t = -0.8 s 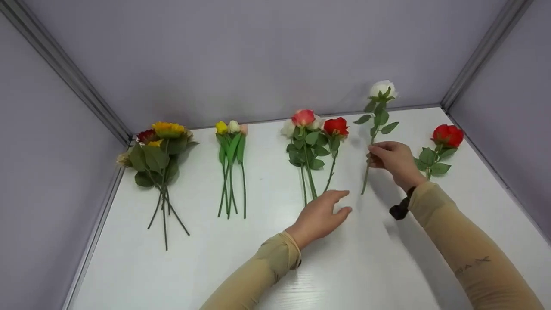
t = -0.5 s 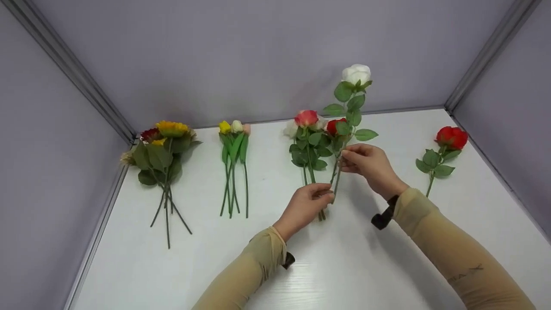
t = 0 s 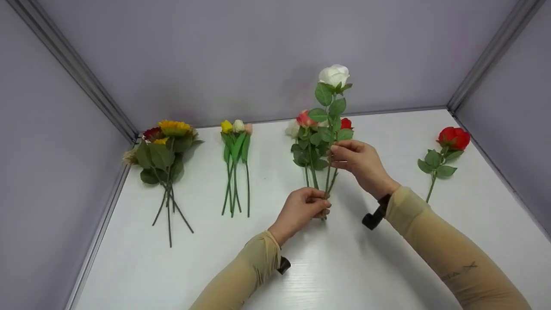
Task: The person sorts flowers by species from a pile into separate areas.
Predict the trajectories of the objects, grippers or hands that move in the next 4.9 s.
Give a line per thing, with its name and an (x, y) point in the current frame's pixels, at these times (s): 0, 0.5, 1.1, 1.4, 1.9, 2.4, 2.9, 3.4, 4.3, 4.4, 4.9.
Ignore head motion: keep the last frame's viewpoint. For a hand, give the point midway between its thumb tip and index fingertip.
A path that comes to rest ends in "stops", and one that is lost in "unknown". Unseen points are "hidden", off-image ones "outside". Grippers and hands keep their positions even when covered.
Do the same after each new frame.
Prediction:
white rose with leafy stem: (331, 126) (337, 128) (340, 130) (333, 141) (329, 146) stops
large red rose with leafy stem: (442, 159) (442, 159) (442, 159) (442, 159) (442, 159) (442, 159) (442, 159) (443, 159) (425, 153) (416, 147) (366, 125)
left hand: (328, 198) (329, 204) (325, 200) (317, 202) unknown
right hand: (332, 148) (332, 151) (336, 149) (331, 156) (326, 164) (337, 161) (385, 156) (431, 171) (419, 165) (410, 158) (359, 143)

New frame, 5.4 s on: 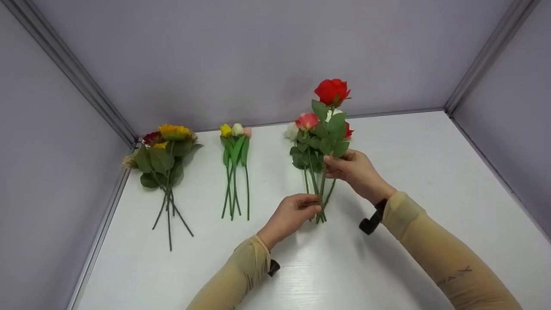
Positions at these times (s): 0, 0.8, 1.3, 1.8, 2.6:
large red rose with leafy stem: (327, 138) (327, 142) (330, 144) (328, 142) (324, 149)

